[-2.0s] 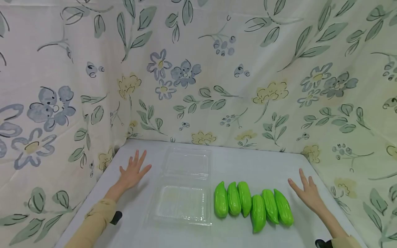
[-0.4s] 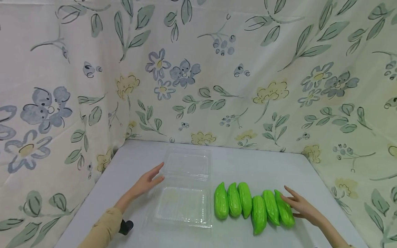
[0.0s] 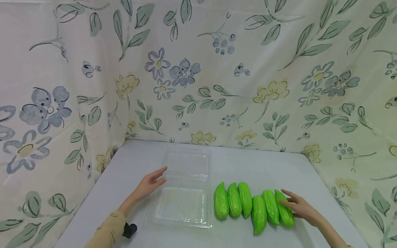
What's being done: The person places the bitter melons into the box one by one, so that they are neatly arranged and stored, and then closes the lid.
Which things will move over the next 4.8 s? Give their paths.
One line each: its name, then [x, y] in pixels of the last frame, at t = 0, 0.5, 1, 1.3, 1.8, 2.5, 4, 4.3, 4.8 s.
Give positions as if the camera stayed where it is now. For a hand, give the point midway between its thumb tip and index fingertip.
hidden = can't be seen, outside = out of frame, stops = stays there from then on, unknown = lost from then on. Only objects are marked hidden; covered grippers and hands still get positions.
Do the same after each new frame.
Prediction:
green bitter melon: [285, 209] [285, 209] [285, 209] [285, 209] [285, 207] [286, 201] [274, 190] [269, 189] [263, 189]
right hand: [283, 197] [283, 198] [282, 198] [283, 198] [285, 197] [288, 191] [279, 181] [273, 180] [267, 179]

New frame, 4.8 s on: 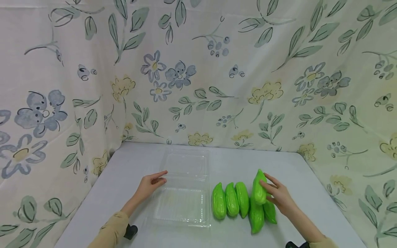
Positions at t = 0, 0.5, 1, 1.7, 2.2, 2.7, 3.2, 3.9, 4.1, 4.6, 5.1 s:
green bitter melon: [259, 188] [249, 186] [238, 187] [223, 192] [216, 191] [205, 192] [197, 195] [186, 199] [182, 200] [175, 202] [169, 201]
right hand: [264, 178] [253, 177] [241, 177] [225, 181] [217, 181] [207, 182] [198, 185] [186, 189] [182, 189] [174, 191] [169, 191]

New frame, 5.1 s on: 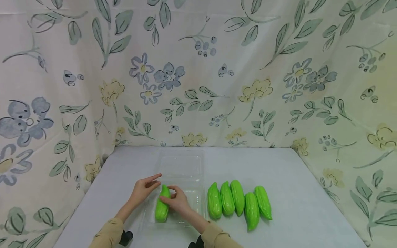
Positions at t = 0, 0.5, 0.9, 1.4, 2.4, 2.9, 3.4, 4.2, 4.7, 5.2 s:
green bitter melon: [163, 204] [159, 204] [156, 205] stops
right hand: [162, 194] [159, 193] [158, 196] [156, 198] [162, 195] [166, 191] [175, 186] [195, 180] [209, 180] [225, 181]

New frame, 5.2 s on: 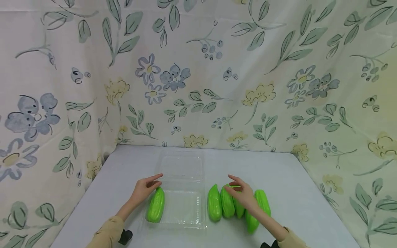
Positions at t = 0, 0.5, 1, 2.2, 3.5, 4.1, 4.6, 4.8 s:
green bitter melon: [263, 204] [263, 204] [263, 204] [263, 204] [263, 205] [265, 197] stops
right hand: [227, 183] [248, 179] [263, 182] [261, 196] [263, 195] [266, 187] stops

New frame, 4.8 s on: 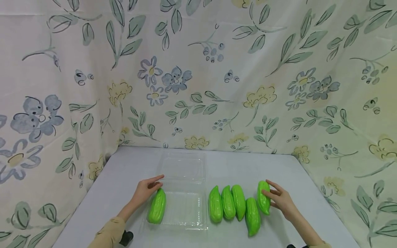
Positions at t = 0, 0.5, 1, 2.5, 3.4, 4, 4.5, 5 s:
green bitter melon: [264, 197] [258, 195] [254, 194] [232, 191] [217, 193] [206, 195] [200, 195] [193, 198]
right hand: [265, 187] [261, 185] [257, 184] [235, 181] [218, 183] [207, 183] [201, 184] [193, 187]

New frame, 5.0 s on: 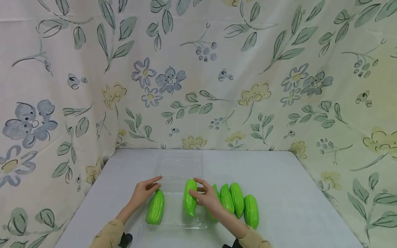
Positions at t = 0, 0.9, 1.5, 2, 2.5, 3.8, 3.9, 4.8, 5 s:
green bitter melon: [190, 197] [181, 202] [177, 203] [174, 206] [172, 206] stops
right hand: [191, 186] [182, 191] [178, 192] [173, 195] [171, 195] [169, 198] stops

